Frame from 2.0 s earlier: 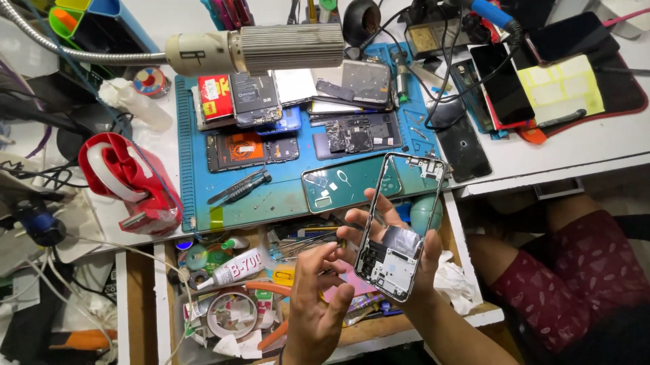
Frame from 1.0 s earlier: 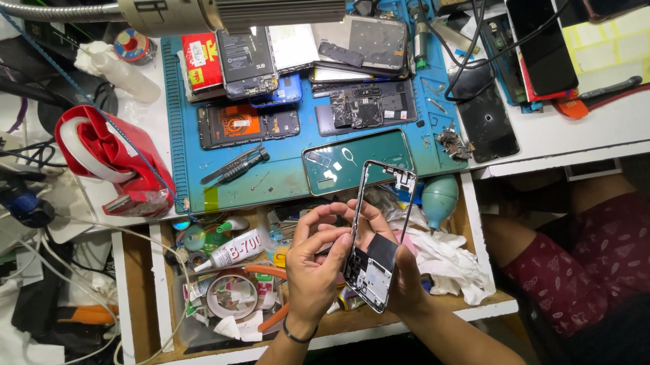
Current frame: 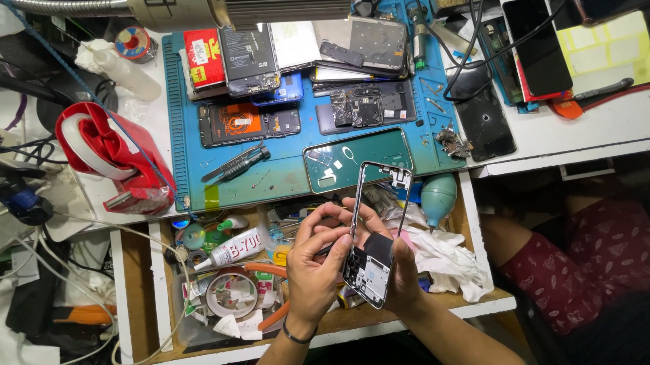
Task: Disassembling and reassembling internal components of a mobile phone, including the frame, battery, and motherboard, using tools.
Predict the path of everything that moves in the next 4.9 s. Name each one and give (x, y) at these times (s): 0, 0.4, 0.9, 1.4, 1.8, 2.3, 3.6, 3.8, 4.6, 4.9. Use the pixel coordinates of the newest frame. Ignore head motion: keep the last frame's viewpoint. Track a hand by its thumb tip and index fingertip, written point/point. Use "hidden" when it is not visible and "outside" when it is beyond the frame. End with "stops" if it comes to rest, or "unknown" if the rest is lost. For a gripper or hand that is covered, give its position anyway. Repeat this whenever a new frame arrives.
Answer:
silver phone midframe: (377, 235) (380, 234) (388, 234) (368, 244) (370, 251) (372, 251) (368, 257) (368, 257) (368, 254) (369, 249)
left hand: (347, 237)/(351, 229) (346, 242)/(349, 231) (348, 251)/(351, 236) (345, 247)/(350, 239) (349, 251)/(353, 244) (349, 253)/(352, 246) (343, 250)/(349, 247) (342, 250)/(349, 245) (344, 249)/(348, 244) (338, 250)/(346, 241)
right hand: (398, 242)/(345, 204) (407, 235)/(345, 202) (417, 238)/(349, 208) (381, 264)/(335, 209) (378, 274)/(339, 215) (382, 272)/(337, 216) (376, 296)/(330, 223) (374, 294)/(331, 222) (377, 285)/(333, 219) (383, 266)/(330, 216)

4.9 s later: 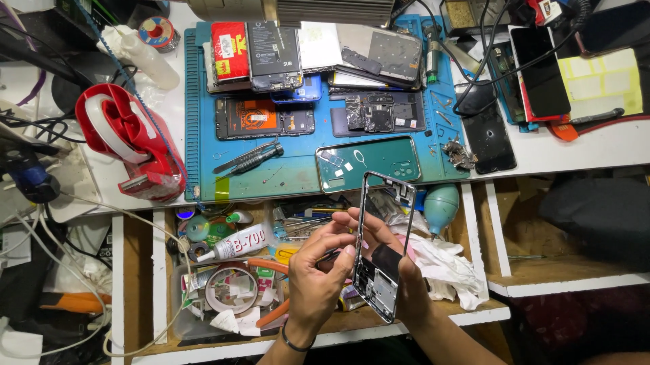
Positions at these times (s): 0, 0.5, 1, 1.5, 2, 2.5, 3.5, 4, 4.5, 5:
silver phone midframe: (384, 247) (388, 245) (355, 289) (367, 300) (231, 255) (202, 278) (186, 282) (228, 270) (329, 281) (327, 274)
opened phone body with black battery: (274, 54) (274, 54) (274, 54) (274, 54) (274, 54) (268, 48) (308, 84) (345, 116) (389, 263) (382, 271)
red and white screen package: (240, 52) (240, 52) (240, 52) (240, 52) (240, 52) (240, 52) (257, 53) (272, 59) stops
left hand: (350, 248)/(357, 240) (355, 245)/(357, 234) (352, 324)/(344, 211) (347, 345)/(335, 228) (219, 299)/(243, 243) (203, 327)/(209, 250) (186, 337)/(191, 252) (231, 321)/(261, 233) (344, 328)/(348, 249) (341, 319)/(352, 251)
right hand: (404, 261)/(347, 213) (413, 260)/(353, 210) (366, 319)/(333, 251) (344, 272)/(324, 242) (310, 51)/(322, 28) (247, 60)/outside (258, 42)/(300, 42) (351, 166)/(377, 82) (374, 291)/(402, 221) (382, 270)/(381, 235)

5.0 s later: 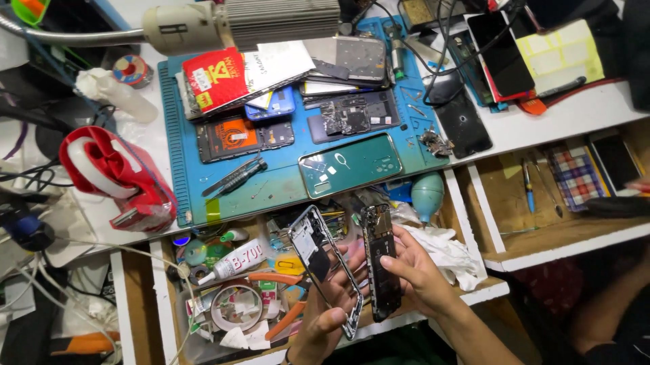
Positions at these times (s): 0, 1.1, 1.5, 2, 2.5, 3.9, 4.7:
silver phone midframe: (326, 270) (309, 256) (327, 253) (326, 253) (311, 244) (508, 213) (618, 239)
opened phone body with black battery: (381, 261) (389, 253) (387, 248) (386, 249) (388, 293) (550, 294) (645, 341)
left hand: (344, 309)/(348, 245) (321, 291)/(321, 237) (321, 289)/(318, 234) (317, 287)/(322, 234) (294, 271)/(321, 251) (312, 291)/(346, 276) (432, 227)/(414, 212)
right hand: (381, 260)/(377, 228) (402, 233)/(386, 208) (391, 241)/(384, 210) (389, 243)/(385, 208) (385, 281)/(363, 255) (554, 295)/(526, 270) outside/(627, 310)

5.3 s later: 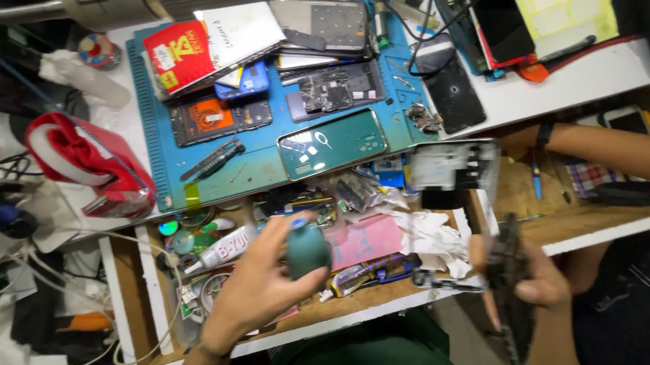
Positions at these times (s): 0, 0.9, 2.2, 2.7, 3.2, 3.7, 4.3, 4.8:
silver phone midframe: (452, 213) (279, 211) stops
opened phone body with black battery: (510, 289) (332, 260) stops
teal rubber air blower: (307, 249) (230, 170) (245, 163) (242, 163) (234, 169) (235, 168) (248, 176) (233, 217)
left hand: (329, 272)/(320, 221) (266, 154)/(250, 167) (275, 155)/(256, 156) (268, 152)/(254, 166) (263, 157)/(247, 174) (262, 155)/(243, 175) (280, 167)/(260, 171) (276, 216)/(248, 207)
right hand: (524, 288)/(484, 260) (319, 246)/(315, 241) (314, 250)/(309, 244) stops

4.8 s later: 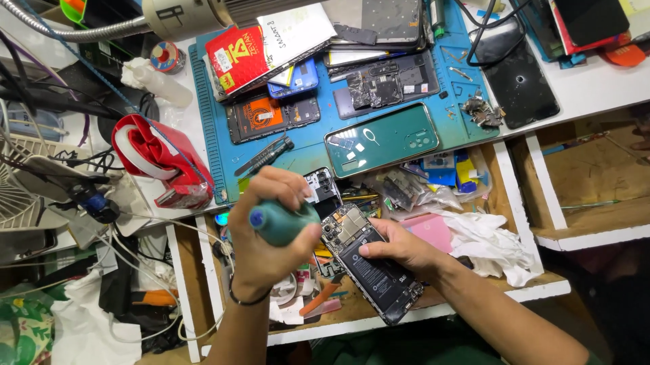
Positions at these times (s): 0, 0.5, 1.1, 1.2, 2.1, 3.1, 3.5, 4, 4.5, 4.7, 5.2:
silver phone midframe: (327, 205) (327, 205) (327, 205) (327, 205) (327, 205) (327, 205) (327, 205) (388, 202) (360, 233) (334, 225) (343, 211)
opened phone body with black battery: (372, 264) (375, 266) (375, 266) (374, 266) (374, 266) (373, 265) (373, 264) (449, 277) (441, 294) (409, 264) (406, 261)
teal rubber air blower: (282, 223) (317, 231) (328, 221) (317, 221) (307, 226) (315, 222) (317, 238) (335, 280) (406, 295) stops
left hand: (321, 220)/(294, 210) (356, 233)/(336, 220) (357, 219)/(342, 218) (347, 212)/(327, 225) (340, 215)/(317, 231) (347, 221)/(332, 211) (347, 233)/(329, 236) (326, 260)/(336, 259) (316, 271)/(378, 225) (316, 245)/(336, 246) (345, 229)/(353, 240)
right hand: (352, 252)/(348, 244) (352, 256)/(348, 247) (350, 255)/(347, 247) (351, 257)/(347, 249) (350, 255)/(347, 247) (350, 254)/(345, 245) (352, 254)/(348, 245) (453, 280)/(425, 254) (441, 295)/(397, 255) (407, 257)/(387, 234) (401, 253)/(381, 227)

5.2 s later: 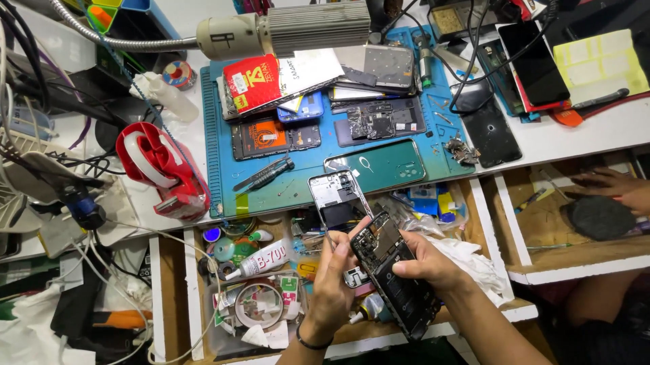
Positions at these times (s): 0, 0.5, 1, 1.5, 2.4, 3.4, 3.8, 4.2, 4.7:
silver phone midframe: (344, 223) (333, 227) (321, 243) (357, 241) (371, 242) (376, 243) (376, 245) (379, 244) (390, 249)
opened phone body with black battery: (397, 276) (390, 284) (403, 246) (382, 250) (383, 255) (372, 252) (368, 254) (367, 255) (393, 257)
left hand: (346, 240)/(352, 251) (341, 256)/(371, 264) (343, 287)/(294, 223) (371, 288)/(357, 239) (390, 293)/(346, 239) (385, 284)/(336, 235) (379, 285)/(333, 238) (381, 287)/(334, 240) (369, 264)/(366, 247)
right hand: (394, 267)/(373, 244) (388, 278)/(368, 257) (404, 237)/(399, 221) (383, 240)/(374, 223) (381, 246)/(370, 231) (381, 252)/(364, 229) (384, 265)/(363, 235) (384, 256)/(365, 230) (419, 241)/(389, 225)

